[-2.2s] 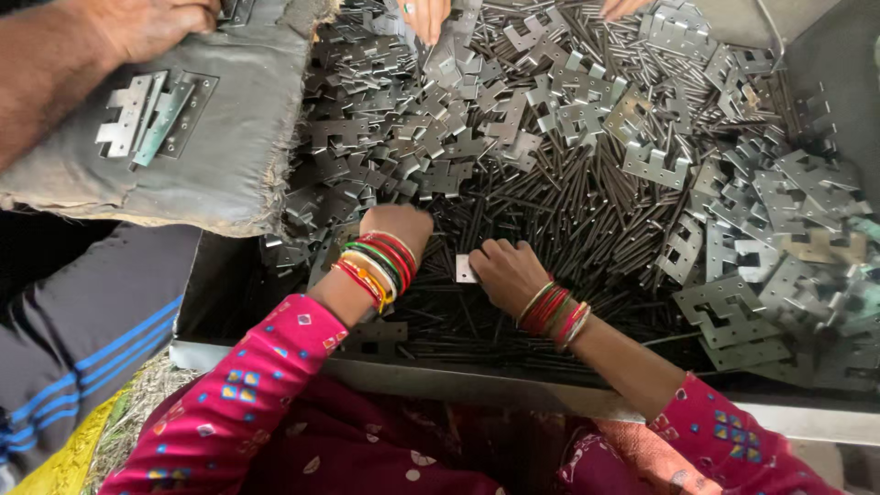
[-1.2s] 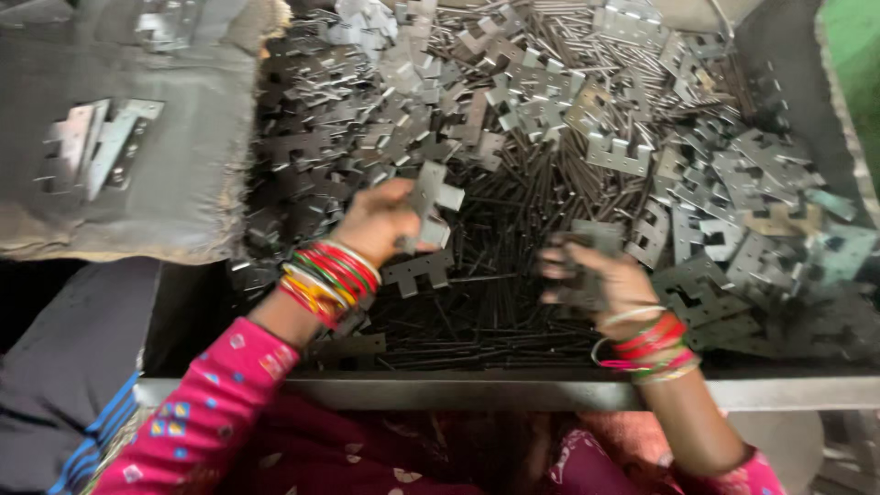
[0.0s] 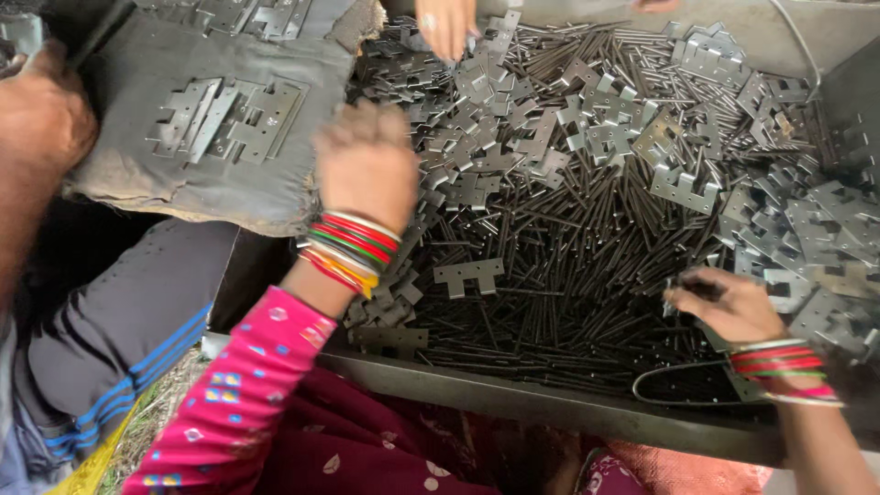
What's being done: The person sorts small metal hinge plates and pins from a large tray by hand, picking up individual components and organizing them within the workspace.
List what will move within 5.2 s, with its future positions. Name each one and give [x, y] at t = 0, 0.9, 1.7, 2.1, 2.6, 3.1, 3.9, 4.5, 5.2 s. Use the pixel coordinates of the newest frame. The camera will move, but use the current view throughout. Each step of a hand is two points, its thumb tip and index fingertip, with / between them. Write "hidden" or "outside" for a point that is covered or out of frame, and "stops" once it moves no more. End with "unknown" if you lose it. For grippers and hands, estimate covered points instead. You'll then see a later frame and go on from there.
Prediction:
notched steel hinge plate: [469, 276] [479, 268] [508, 226] [542, 278] [167, 75] [132, 116] [132, 116] [132, 116] hidden
notched steel hinge plate: [694, 296] [525, 304] [680, 288] [564, 280] [179, 70] [159, 109] [159, 109] [159, 109] hidden
notched steel hinge plate: hidden hidden hidden hidden hidden [686, 239] [562, 256] [655, 268] [444, 124]
notched steel hinge plate: hidden hidden hidden hidden hidden hidden [382, 192] [472, 236] [439, 126]
left hand: [411, 159]/[381, 118] [472, 274]/[463, 250] [502, 217]/[503, 220] [525, 300]/[527, 268] [148, 96]/[138, 81] [402, 155]/[388, 148] [400, 215]/[398, 198] [466, 200]/[469, 203] [416, 175]/[432, 125]
right hand: [674, 297]/[683, 287] [531, 320]/[536, 309] [669, 255]/[649, 257] [558, 300]/[550, 269] [695, 238]/[723, 242] [672, 240]/[681, 235] [555, 263]/[551, 251] [623, 274]/[628, 267] [645, 319]/[671, 308]

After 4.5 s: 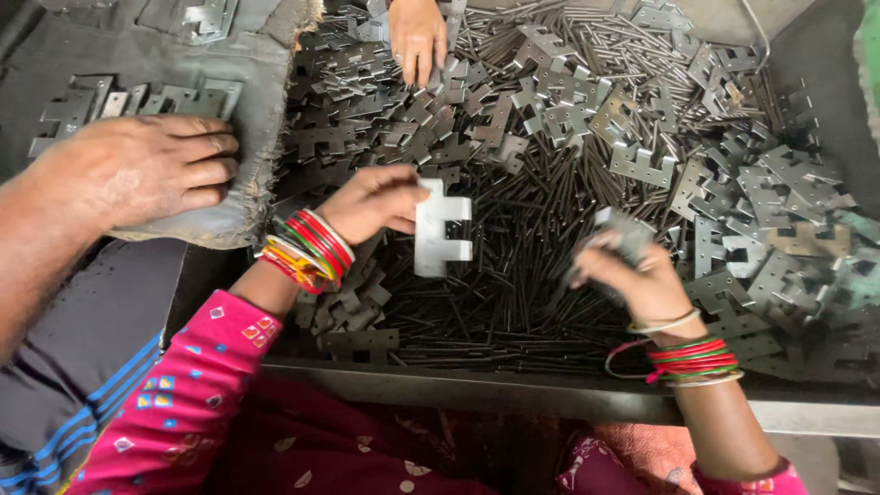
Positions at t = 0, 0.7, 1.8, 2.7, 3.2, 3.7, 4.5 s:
notched steel hinge plate: [622, 247] [398, 114] hidden hidden hidden hidden hidden
notched steel hinge plate: [437, 228] [392, 117] hidden hidden hidden hidden hidden
notched steel hinge plate: hidden hidden [350, 176] [457, 225] [432, 161] [510, 272] [275, 84]
notched steel hinge plate: hidden hidden [693, 286] [502, 279] [663, 261] [522, 275] [282, 79]
left hand: [428, 192]/[432, 194] [373, 169]/[384, 116] [377, 208]/[369, 197] [456, 216]/[446, 212] [429, 180]/[402, 129] [502, 305]/[505, 270] [256, 121]/[254, 101]
right hand: [591, 256]/[595, 249] [618, 298]/[642, 285] [682, 297]/[702, 289] [505, 289]/[523, 283] [642, 247]/[633, 242] [513, 292]/[506, 267] [712, 258]/[722, 245]

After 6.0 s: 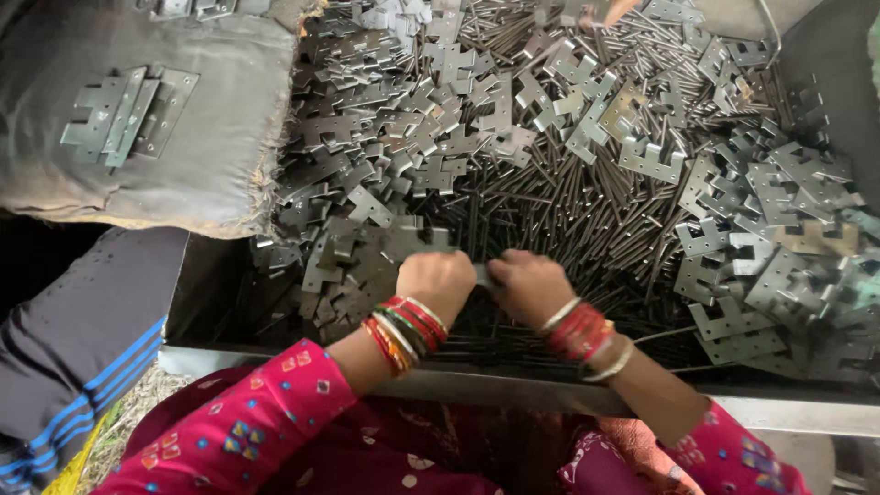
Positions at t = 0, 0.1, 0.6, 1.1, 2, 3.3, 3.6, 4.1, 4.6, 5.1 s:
notched steel hinge plate: [484, 275] [515, 272] [673, 287] [531, 265] [172, 116] [172, 116] hidden hidden hidden hidden
notched steel hinge plate: [419, 243] [464, 253] [467, 249] [519, 264] [103, 123] [103, 123] hidden hidden hidden hidden
notched steel hinge plate: hidden hidden hidden hidden hidden [460, 165] [462, 172] [526, 280] [494, 220] [393, 104]
notched steel hinge plate: hidden hidden hidden hidden [688, 267] [480, 334] [559, 272] [539, 273] [499, 217] [402, 99]
left hand: [458, 269]/[451, 271] [450, 256]/[446, 255] [458, 256]/[459, 247] [524, 299]/[519, 261] [374, 167]/[362, 146] [411, 183]/[425, 153] [430, 211]/[460, 172] [523, 299]/[530, 256] [475, 243]/[482, 220] [358, 146]/[363, 126]
right hand: [497, 289]/[497, 273] [519, 288]/[523, 271] [667, 252]/[649, 240] [528, 267]/[531, 261] [674, 284]/[692, 271] [493, 356]/[488, 328] [542, 297]/[537, 283] [541, 260]/[520, 257] [676, 277]/[703, 279] [685, 272]/[700, 268]

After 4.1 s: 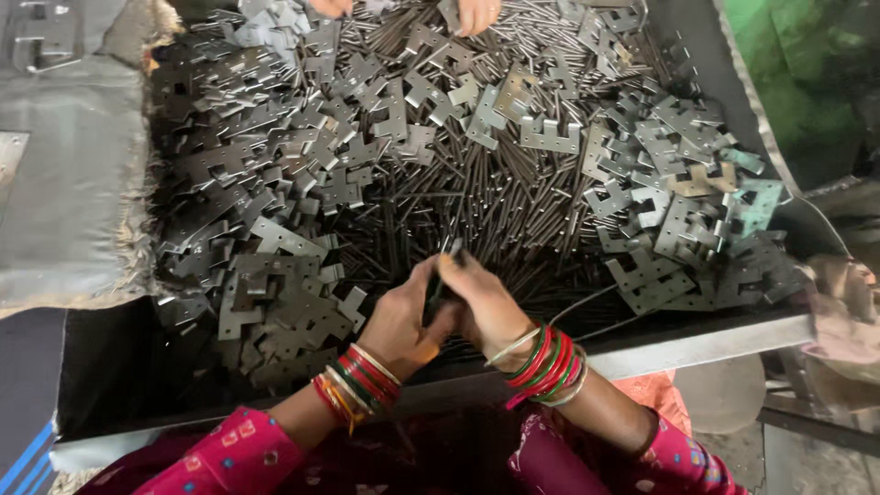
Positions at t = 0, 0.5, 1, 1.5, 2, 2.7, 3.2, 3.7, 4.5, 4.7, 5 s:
notched steel hinge plate: [437, 282] [391, 230] [254, 132] outside hidden hidden hidden hidden hidden hidden hidden
notched steel hinge plate: [451, 272] [399, 225] [266, 125] [27, 189] hidden hidden hidden hidden hidden hidden hidden
notched steel hinge plate: hidden hidden [610, 234] [579, 236] [672, 234] [449, 330] [585, 226] [439, 272] [75, 125] [26, 137] [24, 186]
notched steel hinge plate: hidden hidden hidden hidden hidden [398, 265] [322, 216] [429, 277] [64, 133] outside outside
thin steel hinge pin: hidden hidden hidden hidden hidden [430, 340] [534, 259] [434, 256] hidden hidden hidden
left hand: [444, 301]/[442, 257] [384, 255]/[386, 231] [235, 180]/[235, 159] [159, 168]/[106, 123] [365, 289]/[364, 294] [384, 274]/[376, 251] [307, 189]/[320, 180] [445, 300]/[424, 251] [54, 168]/[41, 153] [23, 165]/[4, 159] [126, 167]/[77, 139]
right hand: [451, 259]/[434, 259] [597, 244]/[621, 241] [600, 239]/[614, 232] [592, 234]/[584, 231] [685, 218]/[660, 218] [466, 352]/[456, 331] [577, 223]/[562, 220] [449, 269]/[420, 267] [600, 276]/[624, 273] [598, 268]/[622, 261] [600, 258]/[599, 247]

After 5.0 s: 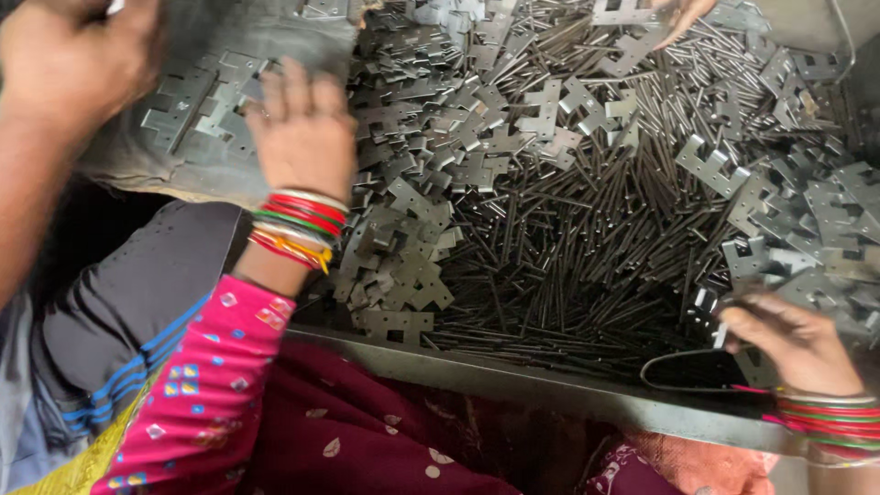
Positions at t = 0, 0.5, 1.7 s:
notched steel hinge plate: [715, 316] [579, 310] [579, 283]
notched steel hinge plate: hidden [414, 175] [560, 290]
left hand: [338, 111]/[317, 80] [429, 210]/[428, 211] [564, 330]/[562, 277]
right hand: [736, 319]/[732, 309] [557, 324]/[561, 316] [571, 280]/[553, 267]

